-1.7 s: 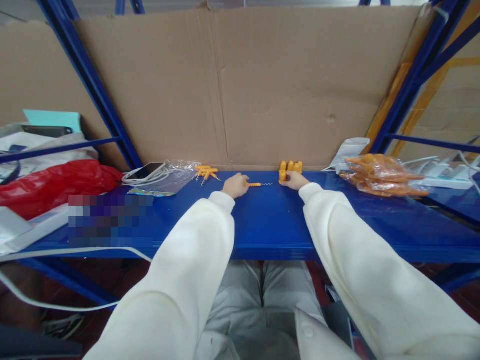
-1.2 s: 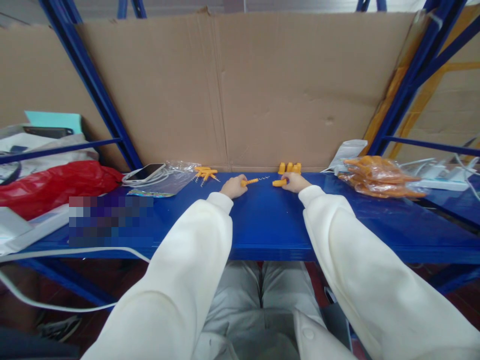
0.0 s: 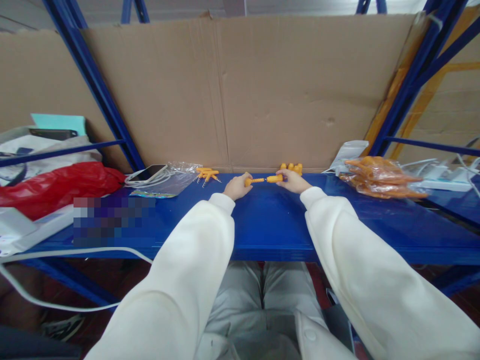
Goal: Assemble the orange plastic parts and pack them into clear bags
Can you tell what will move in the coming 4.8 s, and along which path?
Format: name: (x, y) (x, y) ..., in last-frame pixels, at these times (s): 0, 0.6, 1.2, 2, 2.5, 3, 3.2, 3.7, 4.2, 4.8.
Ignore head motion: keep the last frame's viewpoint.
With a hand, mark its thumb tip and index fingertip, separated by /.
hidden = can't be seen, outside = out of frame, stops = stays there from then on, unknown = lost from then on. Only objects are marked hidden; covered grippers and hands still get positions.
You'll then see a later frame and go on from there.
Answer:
right hand: (274, 182)/(271, 174) (269, 176)/(271, 174) (271, 178)/(274, 178) (271, 177)/(273, 181) (272, 182)/(271, 177) (271, 179)/(272, 181) (271, 176)/(274, 183) (271, 178)/(273, 181) (270, 178)/(270, 180) (271, 174)/(271, 185)

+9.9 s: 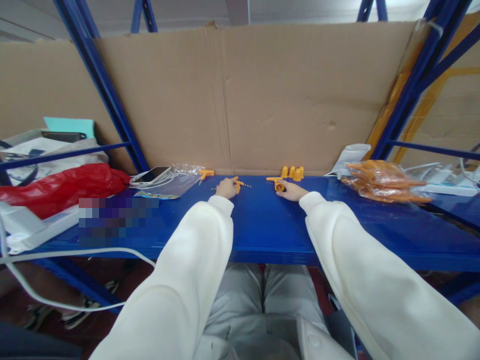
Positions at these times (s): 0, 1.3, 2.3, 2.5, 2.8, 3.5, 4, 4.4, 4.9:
orange T-handle corkscrew: (239, 183) (236, 180) (245, 186) (247, 186) (248, 186) (246, 184) (249, 186) stops
orange plastic cap: hidden hidden hidden (292, 171) (292, 172) (296, 179) (294, 183) (294, 184) (286, 182)
left hand: (235, 185)/(239, 183) (235, 188)/(240, 185) (239, 188)/(243, 182) (239, 189)/(243, 185) (239, 188)/(241, 185) (229, 190)/(233, 184) (241, 189)/(246, 186) (245, 186)/(245, 183) (244, 193)/(244, 189)

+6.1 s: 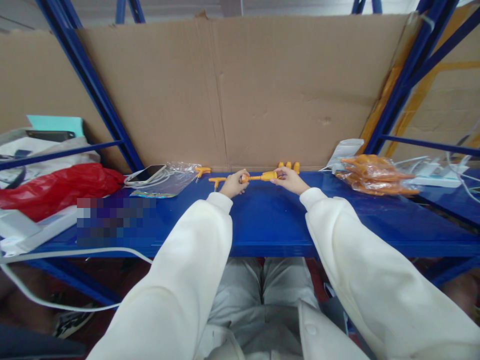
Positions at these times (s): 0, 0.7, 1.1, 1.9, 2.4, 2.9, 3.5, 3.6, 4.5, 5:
left hand: (247, 184)/(250, 178) (250, 188)/(252, 178) (250, 188)/(251, 178) (248, 188)/(250, 178) (250, 187)/(250, 178) (249, 187)/(250, 178) (252, 188)/(253, 178) (253, 188)/(253, 178) (258, 186)/(258, 176) (258, 187)/(258, 180)
right hand: (268, 179)/(270, 173) (269, 169)/(273, 181) (270, 175)/(272, 178) (270, 172)/(271, 181) (269, 177)/(271, 179) (268, 172)/(270, 180) (270, 169)/(278, 181) (270, 168)/(277, 180) (280, 174)/(276, 175) (273, 168)/(273, 177)

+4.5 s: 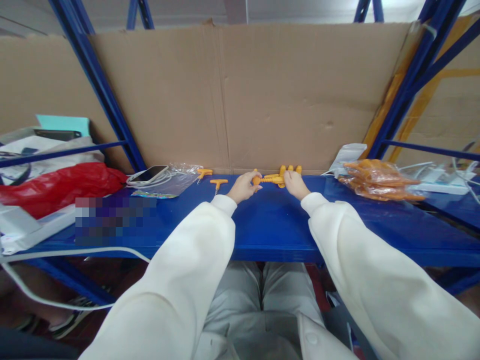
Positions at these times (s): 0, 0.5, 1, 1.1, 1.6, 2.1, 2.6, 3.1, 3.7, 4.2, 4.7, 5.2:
orange T-handle corkscrew: (261, 180) (261, 182) (262, 181) (261, 181) (263, 183) (263, 183) (263, 182) (264, 183) (265, 180) (259, 180) (260, 180) (249, 180)
orange plastic cap: (277, 180) (277, 181) (278, 180) (276, 180) (276, 183) (276, 185) (276, 183) (277, 185) (276, 185) (273, 180) (273, 183) (263, 183)
left hand: (260, 188)/(261, 178) (260, 189)/(261, 182) (264, 187)/(262, 181) (262, 186)/(261, 181) (261, 187)/(261, 184) (261, 185)/(262, 183) (261, 186)/(262, 183) (262, 186)/(263, 183) (261, 183)/(266, 180) (256, 184)/(258, 181) (256, 183)/(259, 180) (249, 181)/(249, 179)
right hand: (282, 177)/(279, 177) (276, 170)/(275, 179) (279, 168)/(277, 180) (276, 169)/(275, 181) (274, 180)/(273, 181) (274, 184)/(273, 182) (274, 184)/(273, 180) (274, 185)/(274, 183) (273, 186)/(272, 187) (272, 183)/(269, 178) (270, 186)/(268, 181) (274, 189)/(265, 176)

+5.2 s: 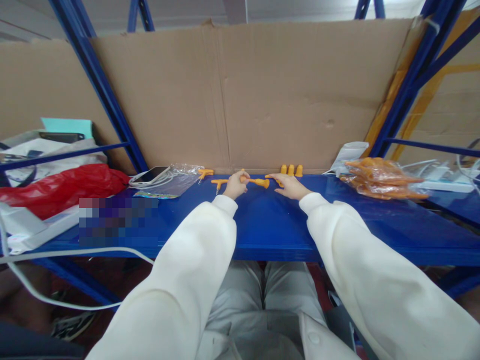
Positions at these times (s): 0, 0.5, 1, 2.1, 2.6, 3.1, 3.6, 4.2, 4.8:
orange T-handle corkscrew: (250, 180) (252, 178) (264, 180) stops
orange plastic cap: (263, 183) (265, 188) (273, 187) (268, 185) stops
orange T-handle corkscrew: (219, 183) (219, 183) (219, 183) (245, 186) (246, 186) (247, 189) (249, 188) (247, 188) (247, 182)
orange plastic cap: (299, 171) (299, 171) (299, 171) (299, 171) (299, 171) (297, 169) (296, 173) (302, 177) (307, 177)
left hand: (250, 181)/(249, 179) (252, 176)/(246, 167) (241, 181)/(242, 173) (244, 192)/(248, 186) (243, 191)/(245, 183) (239, 191)/(243, 188) (241, 192)/(244, 189) (240, 191)/(242, 189) (242, 188)/(242, 183)
right hand: (274, 188)/(266, 176) (269, 188)/(267, 190) (275, 184)/(276, 188) unknown

